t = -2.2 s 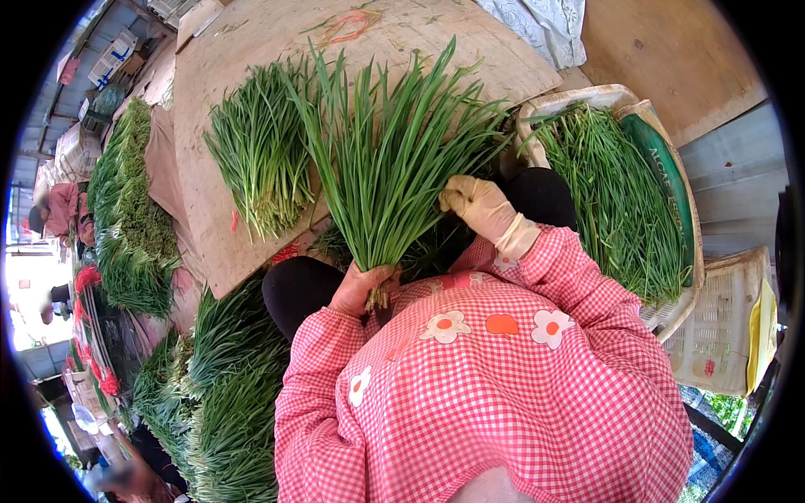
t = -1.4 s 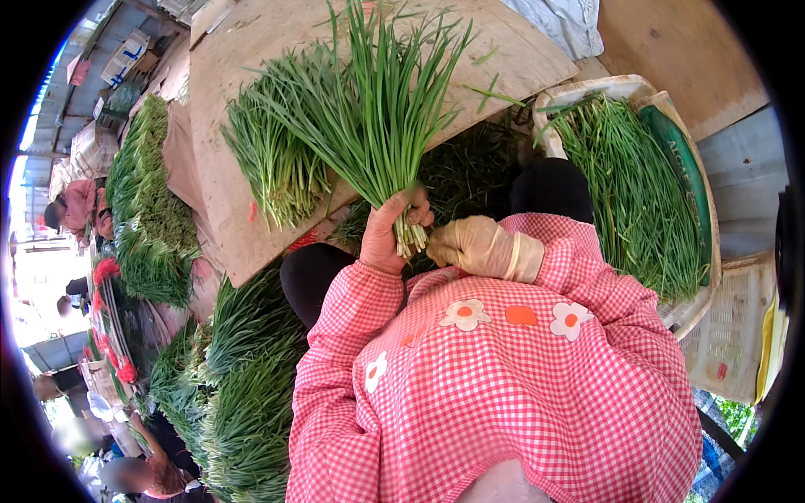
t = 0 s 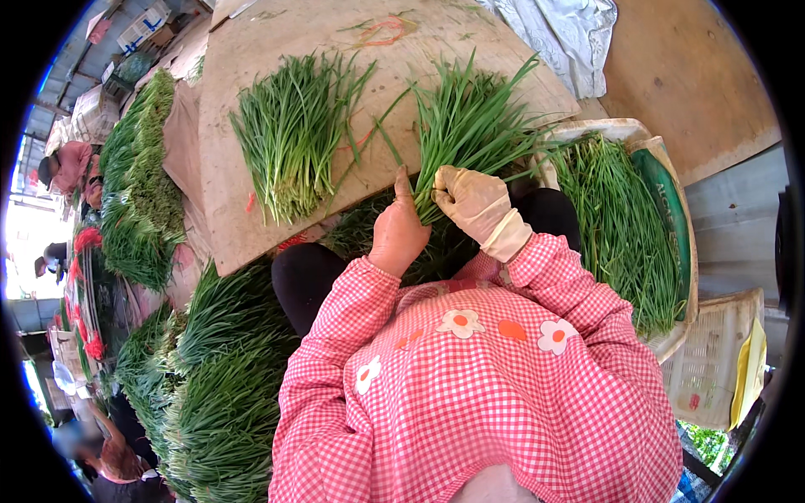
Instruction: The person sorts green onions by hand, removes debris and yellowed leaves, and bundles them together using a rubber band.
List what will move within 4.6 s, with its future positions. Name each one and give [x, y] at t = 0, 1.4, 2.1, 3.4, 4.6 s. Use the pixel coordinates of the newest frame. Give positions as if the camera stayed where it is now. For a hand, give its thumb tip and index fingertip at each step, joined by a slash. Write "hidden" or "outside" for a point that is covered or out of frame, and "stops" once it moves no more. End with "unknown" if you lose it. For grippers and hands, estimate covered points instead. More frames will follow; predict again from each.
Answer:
bunch of green onions: [459, 141] [410, 126] [380, 126] [387, 142] [327, 136]
left hand: [424, 219]/[392, 169] [414, 224]/[416, 210] [413, 204]/[409, 190] [401, 164]/[429, 148] [379, 158]/[373, 145]
right hand: [439, 191]/[451, 185] [448, 171]/[436, 160] [420, 217]/[413, 184] [432, 190]/[404, 229] [425, 236]/[424, 227]

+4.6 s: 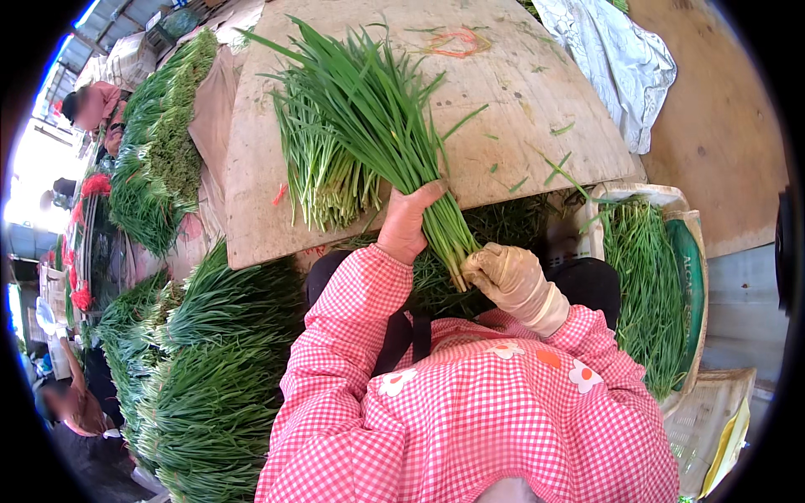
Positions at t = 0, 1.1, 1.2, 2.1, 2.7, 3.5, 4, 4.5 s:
bunch of green onions: [390, 145] [437, 150] [443, 151] [471, 161] [529, 63] [351, 141] [341, 169] [364, 171]
left hand: [444, 184]/[438, 167] [477, 224]/[479, 203] [473, 224]/[477, 207] [491, 250]/[493, 229] [527, 150]/[524, 106] [408, 154]/[394, 136] [396, 175]/[379, 157] [437, 197]/[418, 182]
right hand: [473, 278]/[475, 269] [549, 176]/[532, 180] [584, 175]/[560, 167] [516, 241]/[518, 205] [502, 127]/[503, 86] [490, 227]/[494, 197] [512, 272]/[514, 267] [454, 230]/[471, 230]

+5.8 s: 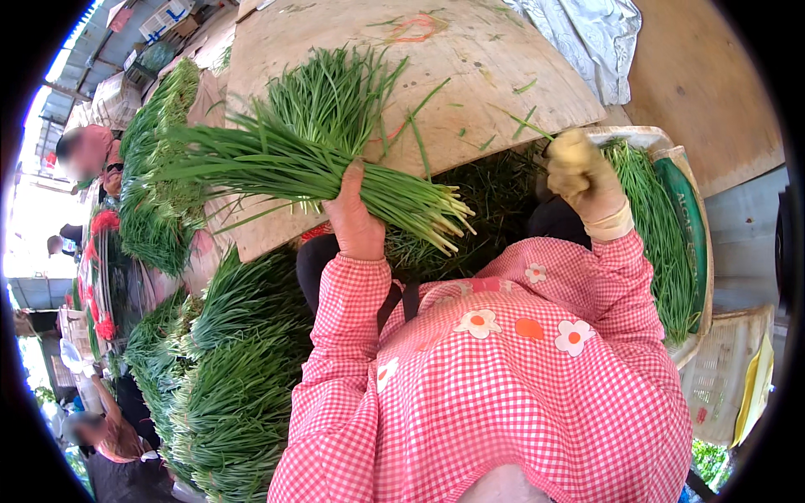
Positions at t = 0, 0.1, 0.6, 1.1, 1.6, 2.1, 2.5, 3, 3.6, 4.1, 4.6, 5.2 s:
bunch of green onions: [308, 174] [307, 170] [286, 183] [286, 192] [296, 195] [300, 195] [296, 196] [304, 197] [306, 200] [290, 203] [305, 203] [302, 206]
left hand: [356, 165]/[353, 158] [347, 162]/[347, 158] [325, 167]/[332, 165] [290, 194]/[294, 154] [295, 190]/[297, 159] [298, 191]/[300, 169] [299, 191]/[307, 186] [307, 192]/[315, 186] [310, 195]/[310, 173] [295, 201]/[294, 173] [315, 199]/[311, 172] [304, 203]/[302, 176]
right hand: [574, 154]/[560, 158] [521, 178]/[517, 165] [470, 252]/[470, 259] [455, 231]/[447, 205] [459, 223]/[454, 203] [449, 217]/[448, 215] [452, 217]/[445, 211] [438, 215]/[438, 206] [461, 230]/[449, 233] [473, 224]/[471, 224] [434, 223]/[435, 227] [514, 204]/[507, 201]

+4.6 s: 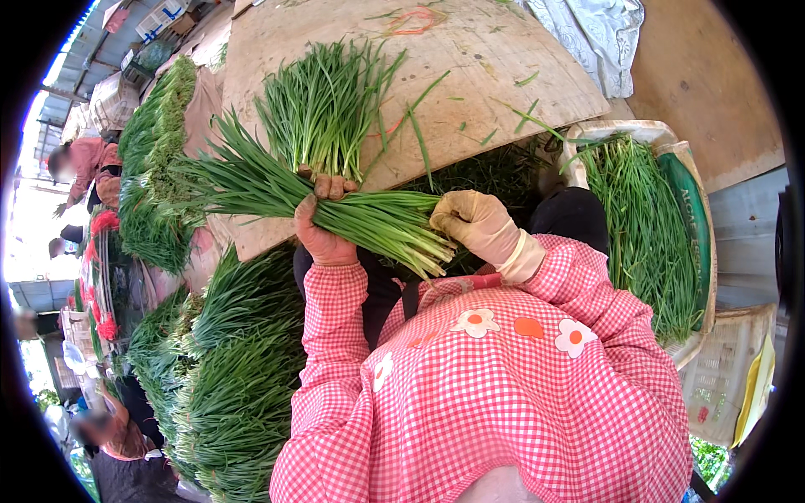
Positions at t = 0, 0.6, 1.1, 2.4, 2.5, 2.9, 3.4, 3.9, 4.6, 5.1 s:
bunch of green onions: [302, 201] [299, 205] [308, 198] [306, 197] [306, 198] [303, 200] [323, 194] [313, 180] [483, 133] [489, 129]
left hand: [312, 198]/[308, 170] [301, 201]/[299, 173] [314, 200]/[309, 170] [308, 195]/[307, 169] [308, 195]/[306, 169] [303, 198]/[302, 172] [328, 193]/[327, 164] [342, 179]/[341, 156] [471, 163]/[441, 133] unknown
right hand: [435, 221]/[436, 224] [518, 202]/[510, 198] [435, 224]/[425, 219] [452, 221]/[434, 210] [450, 222]/[432, 211] [455, 230]/[439, 212] [445, 204]/[445, 207] [547, 207]/[541, 164] [490, 178]/[468, 173] [490, 161]/[465, 149]

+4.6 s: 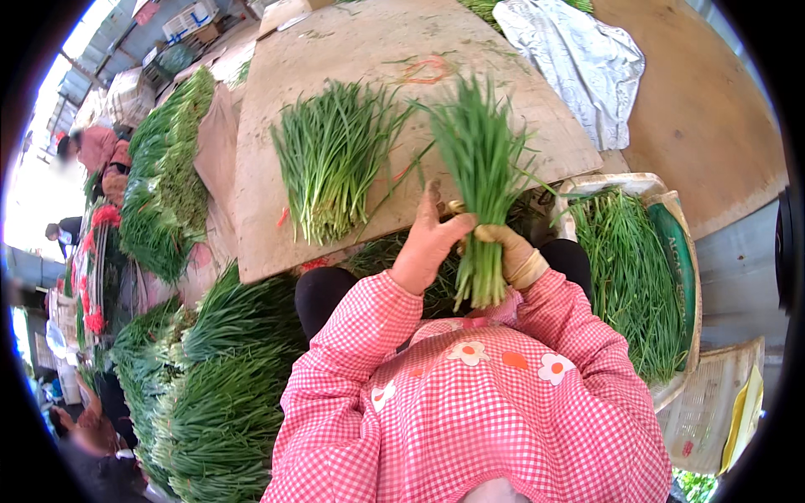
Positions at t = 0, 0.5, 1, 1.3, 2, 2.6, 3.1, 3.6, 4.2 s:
bunch of green onions: [482, 189] [488, 184] [477, 177] [464, 194] [460, 199] [437, 187] [449, 185] [494, 176] [450, 191]
left hand: [469, 216]/[444, 186] [695, 475]/[718, 440] [438, 238]/[455, 228] [448, 266]/[470, 262] [456, 262]/[463, 252] [455, 263]/[457, 249] [456, 265]/[456, 245] [452, 269]/[445, 237] [460, 258]/[461, 247]
right hand: [484, 230]/[465, 223] [486, 214]/[464, 201] [474, 226]/[451, 205] [456, 236]/[443, 229] [456, 234]/[445, 233] [454, 233]/[449, 258] [457, 200]/[450, 191] [461, 203]/[466, 174] [493, 261]/[479, 252]

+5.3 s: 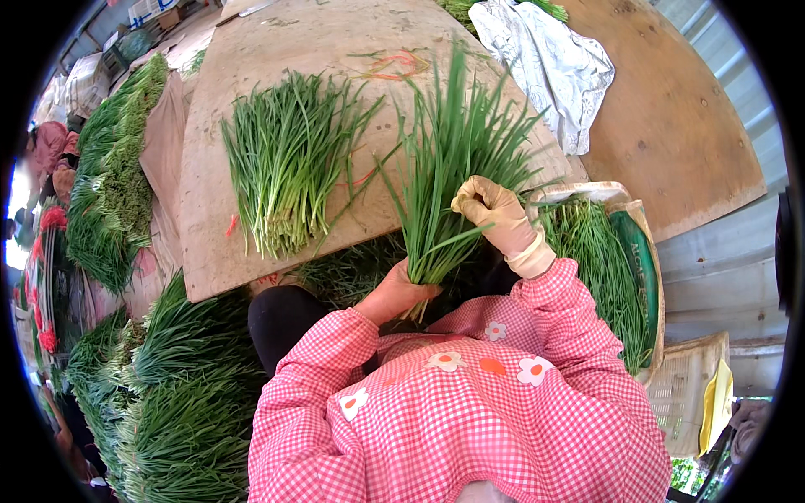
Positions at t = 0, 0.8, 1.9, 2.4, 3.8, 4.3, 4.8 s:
bunch of green onions: [447, 182] [441, 188] [404, 153] [353, 155] [293, 148] [285, 154] [292, 153]
left hand: [439, 291]/[445, 266] [442, 274]/[433, 241] [462, 233]/[425, 205] [396, 195]/[387, 178] [311, 187]/[262, 138] [292, 191]/[241, 157] [296, 189]/[247, 157]
right hand: [458, 199]/[464, 205] [429, 284]/[424, 250] [421, 263]/[426, 233] [438, 308]/[439, 295] [279, 145]/[282, 153] [325, 182]/[329, 184] [345, 203]/[330, 184]

